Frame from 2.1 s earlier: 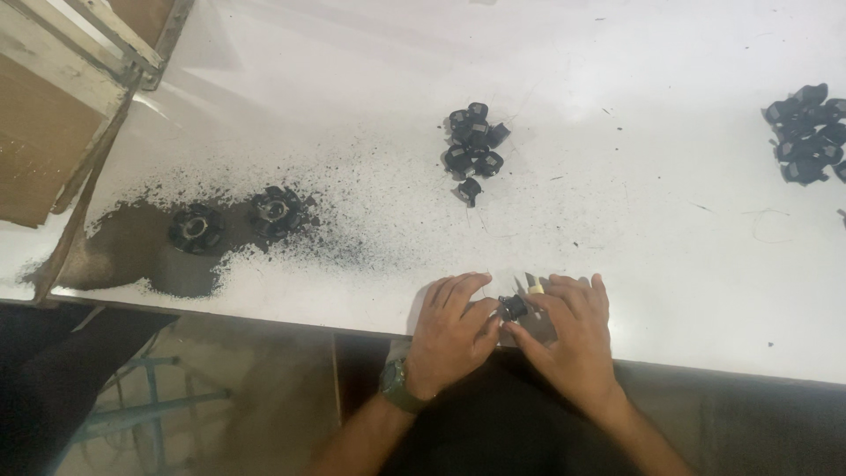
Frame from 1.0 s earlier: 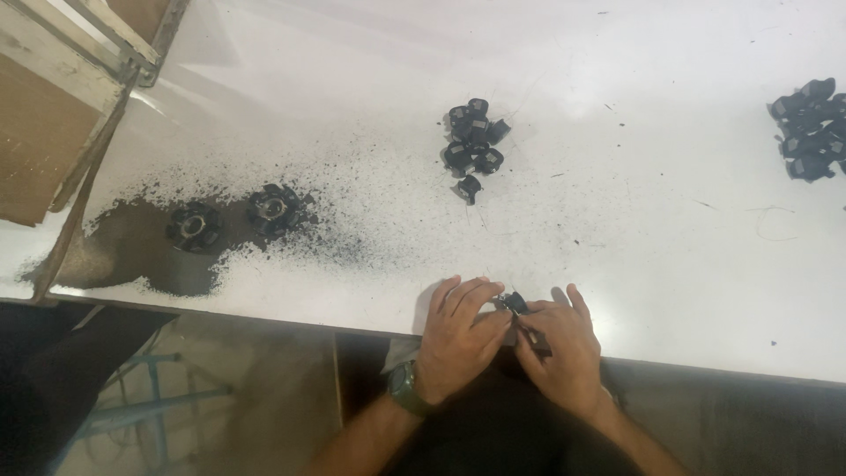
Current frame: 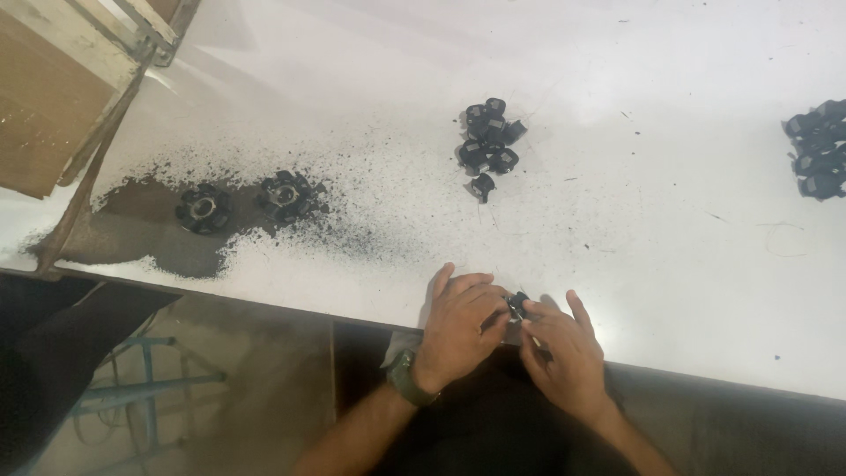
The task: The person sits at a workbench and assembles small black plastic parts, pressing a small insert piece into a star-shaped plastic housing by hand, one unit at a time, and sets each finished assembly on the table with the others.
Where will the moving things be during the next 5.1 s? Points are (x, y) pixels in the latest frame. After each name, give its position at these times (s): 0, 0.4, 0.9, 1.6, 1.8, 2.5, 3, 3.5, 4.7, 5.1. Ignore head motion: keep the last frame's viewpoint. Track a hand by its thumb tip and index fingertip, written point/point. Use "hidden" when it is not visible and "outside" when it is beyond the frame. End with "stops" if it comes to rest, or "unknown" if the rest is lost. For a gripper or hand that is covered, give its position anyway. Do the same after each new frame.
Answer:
small black plastic coil bobbin: (517, 305) (522, 305) (525, 304) (525, 311) (526, 311) (518, 314) (518, 315) (521, 318) (617, 260) (790, 142)
small blade with taped handle: (531, 336) (541, 310) (540, 283) (537, 295) (537, 294) (530, 295) (525, 335) (533, 343) (630, 279) (683, 270)
left hand: (506, 316)/(506, 310) (489, 306)/(487, 303) (505, 312)/(505, 279) (498, 319)/(498, 309) (505, 325)/(507, 314) (495, 319)/(493, 313) (502, 318)/(496, 315) (505, 322)/(498, 319) (496, 317)/(494, 317) (484, 300)/(483, 298)
right hand: (526, 334)/(528, 322) (544, 322)/(543, 307) (522, 322)/(535, 293) (521, 331)/(533, 304) (522, 332)/(533, 302) (519, 335)/(528, 306) (524, 338)/(531, 325) (524, 337)/(532, 328) (629, 289)/(635, 290) (689, 291)/(691, 286)

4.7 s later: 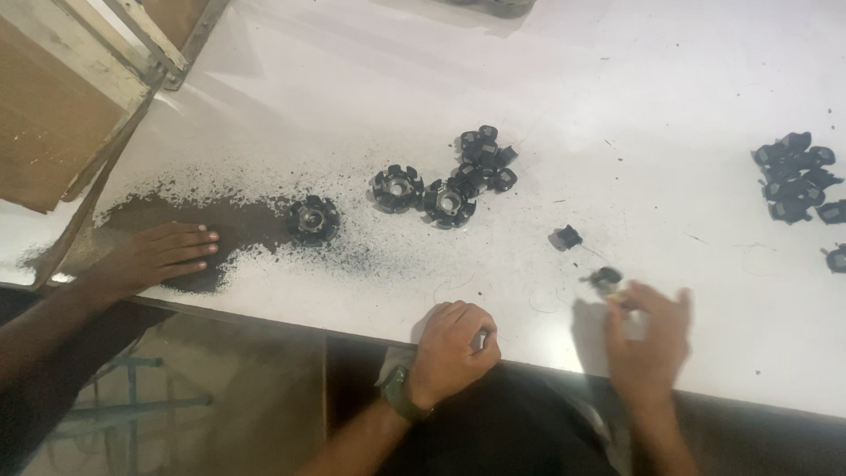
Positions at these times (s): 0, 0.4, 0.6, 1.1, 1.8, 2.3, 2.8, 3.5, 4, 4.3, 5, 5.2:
small black plastic coil bobbin: (604, 279) (755, 169) stops
small black plastic coil bobbin: (566, 238) (566, 238) (566, 238) (566, 238) (567, 240) (507, 291) (515, 319) stops
small blade with taped handle: (617, 297) (666, 289) (646, 293) (491, 345) (557, 298) (552, 288) (532, 302) (534, 304) (529, 344) stops
left hand: (490, 333)/(488, 333) (478, 316)/(477, 315) (446, 299)/(445, 301) (409, 392)/(405, 390) (561, 254)/(580, 220) (522, 302)/(504, 287) (509, 342)/(501, 330) (502, 333)/(502, 324) (504, 331)/(500, 325) (505, 333)/(500, 327) (507, 342)/(509, 330) (509, 336)/(509, 324)
right hand: (616, 307)/(622, 308) (673, 308)/(675, 304) (654, 306)/(654, 298) (493, 355)/(492, 353) (572, 316)/(565, 310) (548, 320)/(548, 301) (527, 346)/(529, 309) (518, 338)/(533, 314) (526, 349)/(536, 337) (524, 349)/(529, 340) stops

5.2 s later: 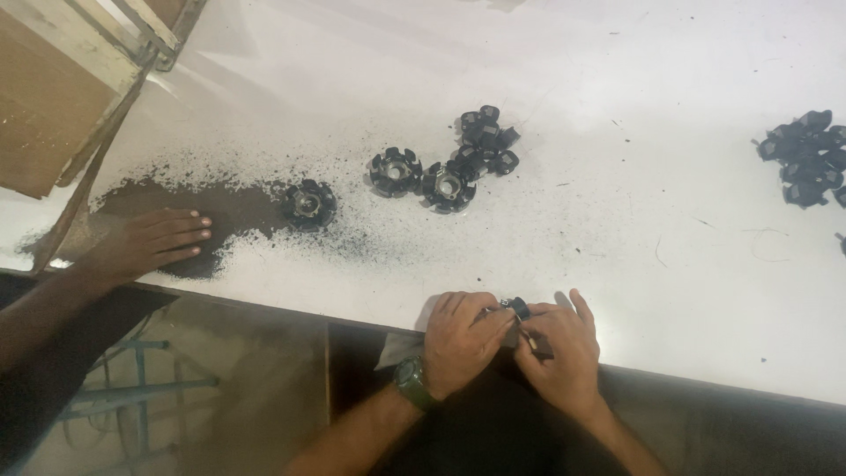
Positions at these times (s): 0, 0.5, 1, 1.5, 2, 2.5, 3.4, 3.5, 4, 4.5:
small blade with taped handle: (525, 333) (527, 334) (526, 337) (526, 336) (525, 335) (528, 290) (532, 295) (529, 292) (526, 298) (532, 294)
right hand: (523, 335)/(526, 325) (523, 334)/(528, 326) (523, 337)/(527, 327) (523, 337)/(526, 325) (522, 337)/(522, 323) (516, 330)/(525, 298) (519, 330)/(529, 304) (518, 332)/(526, 302) (518, 340)/(521, 306) (521, 333)/(528, 307)

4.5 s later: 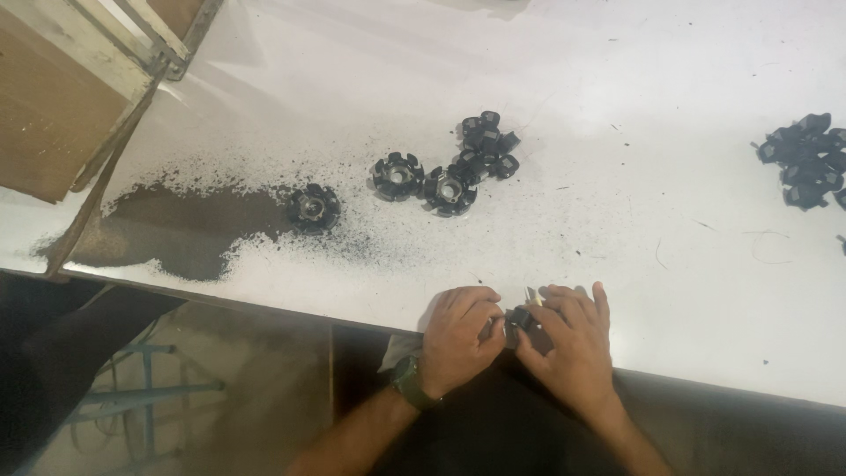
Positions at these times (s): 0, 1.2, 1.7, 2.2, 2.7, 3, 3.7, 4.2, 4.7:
small black plastic coil bobbin: (520, 319) (521, 318) (521, 317) (519, 318) (516, 315) (513, 302) (665, 245) (772, 169) hidden
small blade with taped handle: (533, 296) (532, 343) (531, 341) (535, 340) (535, 337) (561, 279) (691, 267) (684, 267) (675, 265)
left hand: (500, 322)/(497, 316) (503, 323)/(498, 317) (503, 323)/(498, 318) (503, 323)/(498, 317) (502, 321)/(496, 318) (501, 322)/(498, 317) (489, 329)/(487, 325) (497, 331)/(493, 331) (292, 307)/(280, 299)
right hand: (522, 334)/(529, 309) (527, 339)/(533, 329) (527, 338)/(532, 330) (527, 338)/(530, 323) (530, 337)/(529, 321) (548, 317)/(551, 295) (624, 290)/(668, 270) (642, 294)/(671, 275) (637, 292)/(663, 280)

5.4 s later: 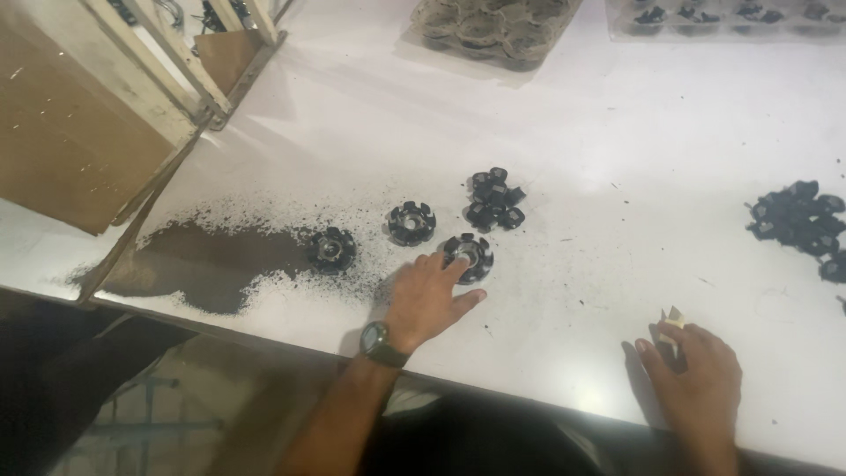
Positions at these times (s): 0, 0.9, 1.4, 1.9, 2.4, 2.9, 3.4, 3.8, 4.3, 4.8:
small blade with taped handle: (674, 320) (542, 333) (538, 340) (548, 338) (557, 367) (545, 376) stops
black star-shaped ring housing with metal center: (467, 257) (505, 358) (498, 364) (510, 362) stops
left hand: (480, 299)/(462, 263) (515, 364)/(505, 354) (468, 347)/(454, 349) (517, 389)/(513, 357) (525, 373)/(517, 348) (519, 364)/(516, 351) (517, 368)/(516, 357) (525, 363)/(519, 355) (517, 361)/(514, 354) (517, 360)/(513, 355)
right hand: (641, 347)/(662, 331) (541, 359)/(544, 349) (532, 360)/(539, 351) (544, 360)/(549, 350) (550, 371)/(559, 356) (538, 374)/(544, 360) stops

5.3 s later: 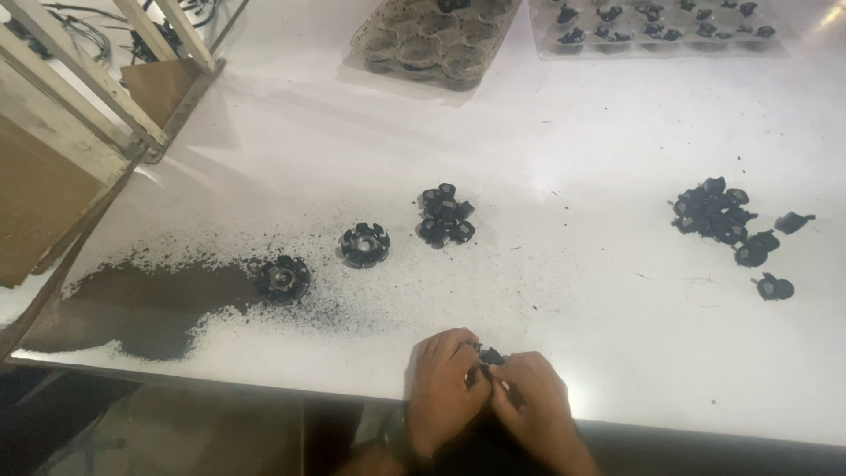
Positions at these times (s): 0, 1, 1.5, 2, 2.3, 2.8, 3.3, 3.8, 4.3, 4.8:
small blade with taped handle: (501, 381) hidden hidden hidden hidden hidden (507, 350) (516, 366) (510, 370) (509, 373)
left hand: (479, 371)/(475, 361) (355, 403)/(340, 410) (331, 399)/(321, 398) (291, 393)/(281, 392) (296, 385)/(284, 372) (397, 338)/(391, 349) (413, 350)/(392, 370) (480, 376)/(477, 344) (472, 364)/(470, 345) (472, 362)/(471, 353)
right hand: (494, 383)/(497, 369) (515, 360)/(518, 355) (504, 345)/(512, 347) (493, 345)/(502, 344) (498, 341)/(512, 336) (502, 340)/(510, 339) (514, 356)/(513, 354) (509, 369)/(515, 355) (500, 371)/(507, 356) (500, 373)/(506, 359)

